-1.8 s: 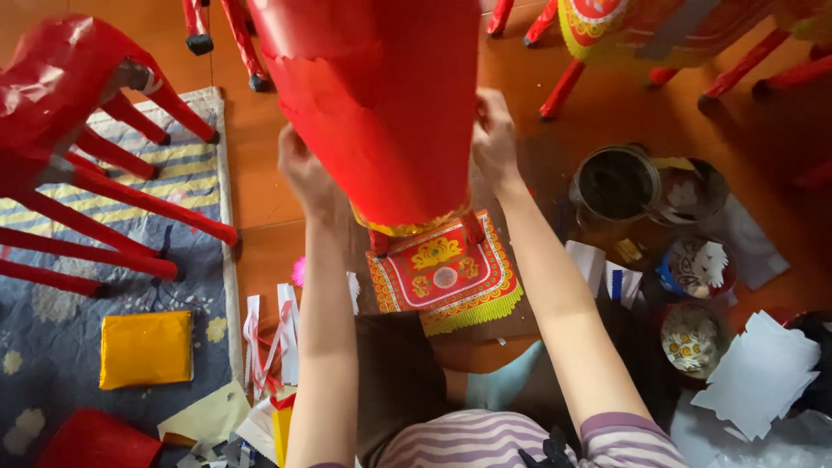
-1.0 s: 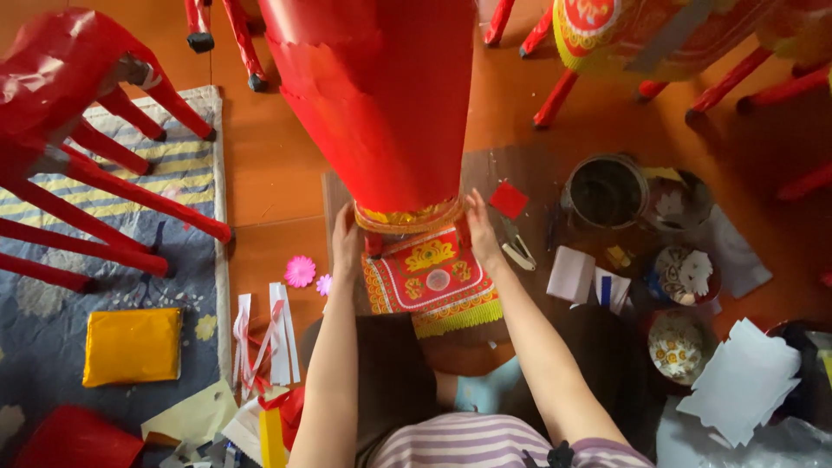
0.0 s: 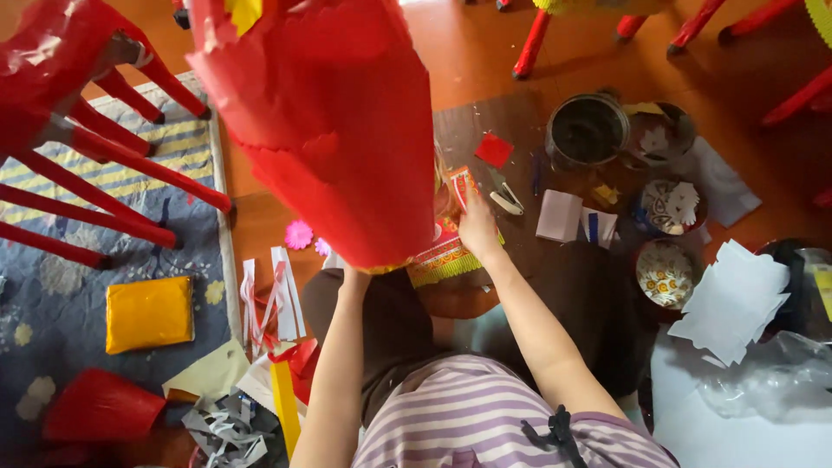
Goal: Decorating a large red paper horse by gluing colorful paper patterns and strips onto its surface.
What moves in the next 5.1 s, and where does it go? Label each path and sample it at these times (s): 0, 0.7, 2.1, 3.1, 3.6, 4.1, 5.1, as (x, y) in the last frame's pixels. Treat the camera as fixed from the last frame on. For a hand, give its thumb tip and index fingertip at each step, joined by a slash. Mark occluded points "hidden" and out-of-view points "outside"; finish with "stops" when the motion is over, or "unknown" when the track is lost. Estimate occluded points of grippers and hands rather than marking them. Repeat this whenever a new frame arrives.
large red paper horse: (341, 137) (423, 127) (347, 236) (327, 200) (416, 186) (442, 166) (430, 156)
left hand: (375, 235)/(374, 221) (349, 251)/(343, 233) (339, 297)/(307, 266) (351, 308)/(337, 291) (387, 307)/(377, 311) (442, 268)/(439, 255) (372, 280)/(353, 263)
right hand: (460, 214)/(465, 180) (448, 320)/(450, 306) (458, 355)/(462, 338) (464, 287)/(466, 270) (469, 266)/(472, 231) (489, 224)/(479, 194) (449, 251)/(459, 231)

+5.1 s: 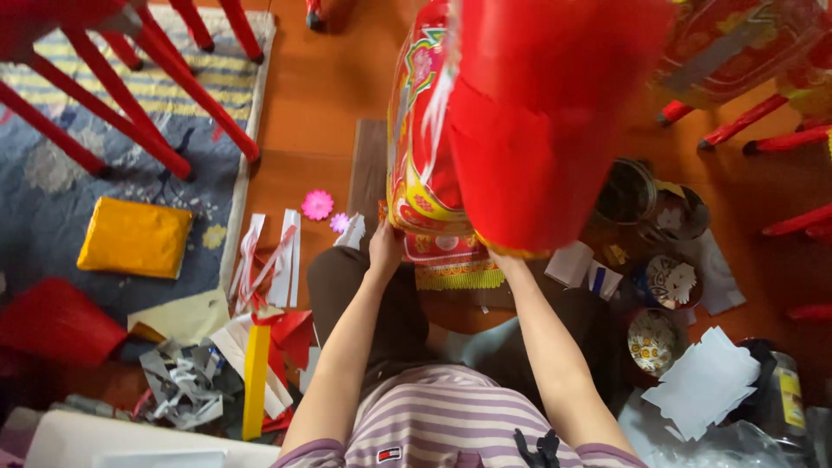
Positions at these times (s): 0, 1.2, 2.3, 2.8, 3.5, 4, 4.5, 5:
large red paper horse: (507, 130) (473, 118) (481, 96) (481, 96) (481, 96) (498, 96) (504, 98) (514, 112)
long glue brush: hidden hidden hidden (610, 202) (582, 224) (598, 110) (591, 153) (608, 83)
left hand: (404, 234)/(391, 213) (437, 187)/(396, 69) (352, 217)/(344, 205) (373, 222)/(363, 202) (370, 162)/(346, 129) (457, 207)/(429, 122) (454, 194)/(444, 121) (462, 199)/(457, 128)
right hand: (483, 227)/(494, 214) (504, 228)/(517, 217) (559, 219)/(560, 216) (602, 224)/(603, 215) (589, 233)/(583, 225) (626, 178)/(617, 166) (626, 166)/(628, 156) (733, 116)/(727, 101)

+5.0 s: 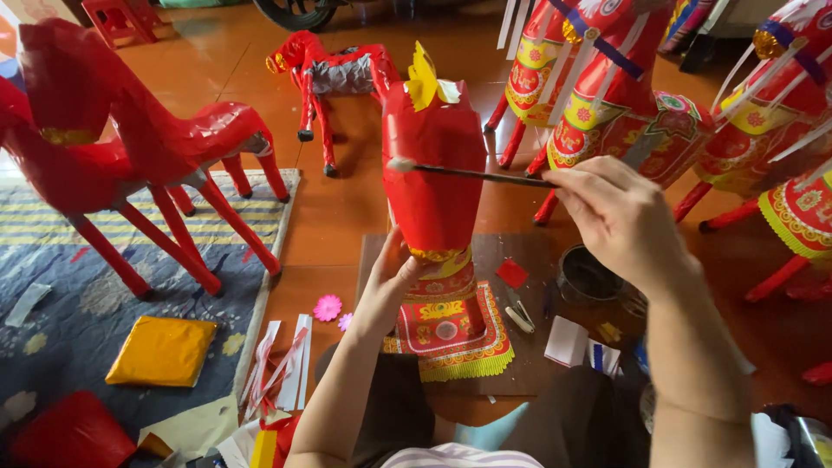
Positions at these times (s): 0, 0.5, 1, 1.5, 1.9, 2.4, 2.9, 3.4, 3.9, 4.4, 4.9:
long glue brush: (481, 174) (486, 208) (487, 185) (477, 144) (488, 238) (473, 249) (562, 247) (482, 281) (472, 281) (418, 289) (475, 284)
left hand: (417, 257)/(414, 216) (421, 261)/(415, 209) (425, 257)/(417, 210) (420, 264)/(414, 206) (429, 271)/(413, 210) (417, 269)/(408, 212) (415, 257)/(404, 208) (415, 251)/(395, 202) (419, 249)/(397, 201) (374, 227)/(409, 203) (363, 225)/(401, 200)
right hand: (554, 183)/(544, 175) (527, 175)/(516, 191) (541, 157)/(512, 167) (554, 139)/(541, 131) (531, 233)/(514, 227) (505, 258)/(495, 248) (630, 274)/(613, 267) (508, 313)/(495, 297) (483, 329)/(467, 317) (438, 339)/(424, 340) (477, 342)/(468, 335)

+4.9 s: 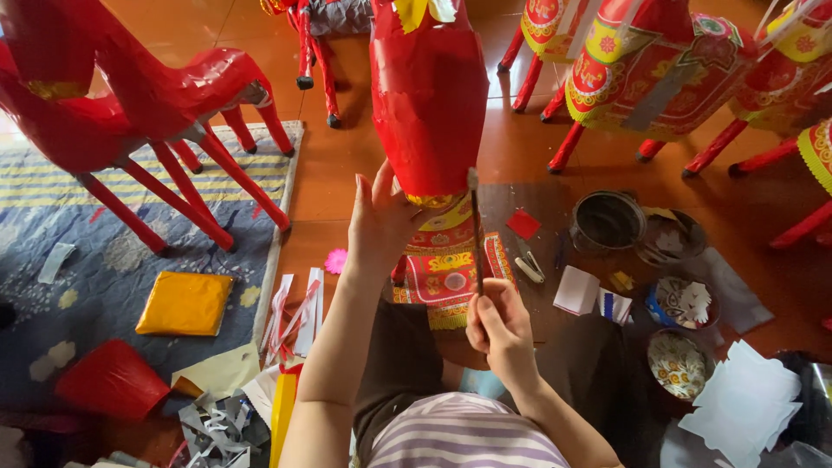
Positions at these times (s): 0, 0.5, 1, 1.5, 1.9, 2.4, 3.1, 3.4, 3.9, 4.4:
large red paper horse: (432, 130) (412, 137) (412, 137) (412, 137) (412, 137) (412, 137) (439, 186) (441, 184) (479, 102) (451, 128)
long glue brush: (477, 238) (526, 260) (611, 241) (564, 236) (473, 170) (478, 185) (428, 138) (398, 111) (331, 47) (521, 129)
left hand: (357, 177)/(397, 148) (408, 217)/(428, 210) (596, 390)/(652, 431) unknown
right hand: (478, 297)/(470, 290) (527, 264)/(527, 253) (605, 264)/(602, 259) (561, 245)/(561, 228) (495, 213)/(489, 192) (502, 223)/(492, 208) (372, 88)/(384, 92) (372, 90)/(378, 87) (374, 113)/(365, 103) (642, 140)/(600, 115)

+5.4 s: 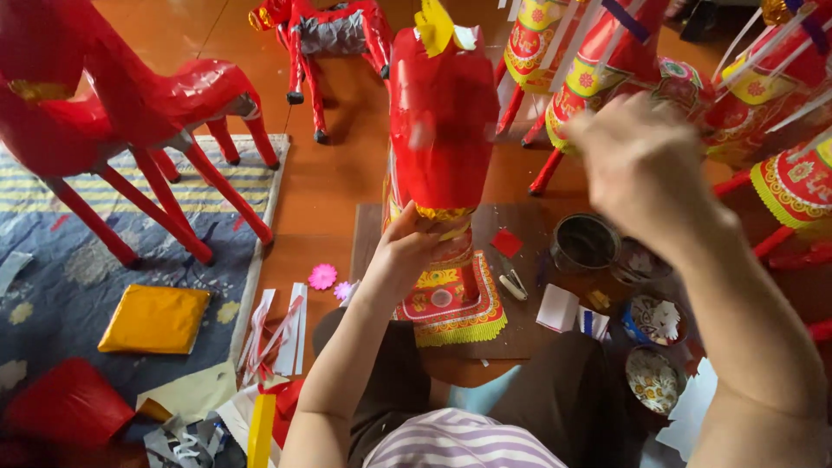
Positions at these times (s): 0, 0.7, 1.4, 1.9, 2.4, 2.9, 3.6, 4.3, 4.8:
large red paper horse: (439, 149) (439, 158) (443, 157) (444, 150) (442, 154) (441, 159) (445, 170) stops
long glue brush: (514, 130) (524, 110) (561, 68) (525, 202) (546, 166) (519, 154) (593, 251) hidden hidden
blue paper strip: (588, 322) (588, 322) (588, 322) (588, 322) (588, 322) (588, 322) (588, 322) (583, 322) (609, 314)
left hand: (435, 242)/(447, 196) (434, 235)/(445, 202) (433, 238)/(441, 204) (432, 235)/(442, 202) (430, 236)/(439, 206) (426, 240)/(436, 211) (300, 358)/(298, 349) (350, 335)/(353, 331) (359, 333)/(361, 330)
right hand: (598, 133)/(573, 127) (605, 107)/(605, 105) (604, 79)/(605, 76) (574, 203)/(568, 193) (602, 162)/(595, 160) (567, 169)/(556, 163) (591, 268)/(591, 257) (582, 326)/(584, 326) (600, 316)/(603, 318)

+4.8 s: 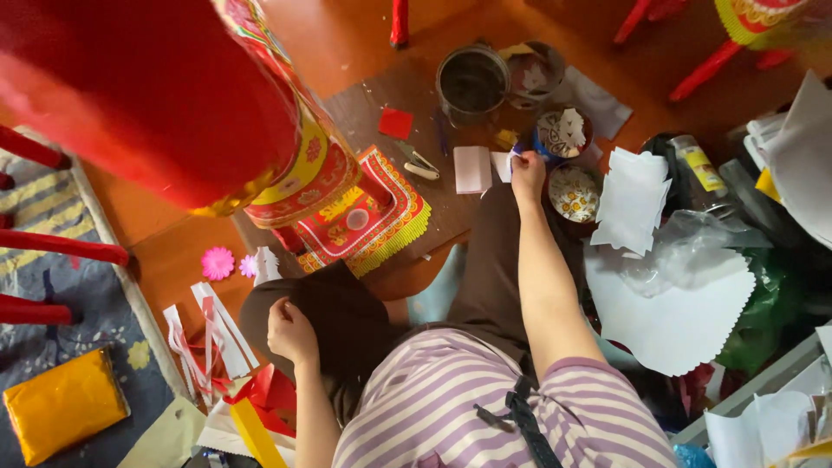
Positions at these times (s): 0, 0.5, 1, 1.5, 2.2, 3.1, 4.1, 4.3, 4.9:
blue paper strip: (517, 153) (395, 305) (378, 303) (379, 290) (363, 279) (314, 206) (232, 170) (233, 175) (240, 167)
left hand: (285, 305)/(286, 300) (369, 276)/(364, 259) (357, 279)/(349, 247) (376, 266)/(376, 255) (354, 289)/(352, 284) (117, 352)/(109, 346) outside (34, 178)/(44, 183) (127, 86)/(125, 85)
right hand: (511, 158)/(515, 158) (381, 270)/(357, 265) (372, 279)/(350, 269) (364, 253)/(353, 248) (385, 277)/(376, 270) (516, 74)/(529, 64) outside/(478, 9) outside (225, 24)/(227, 25)

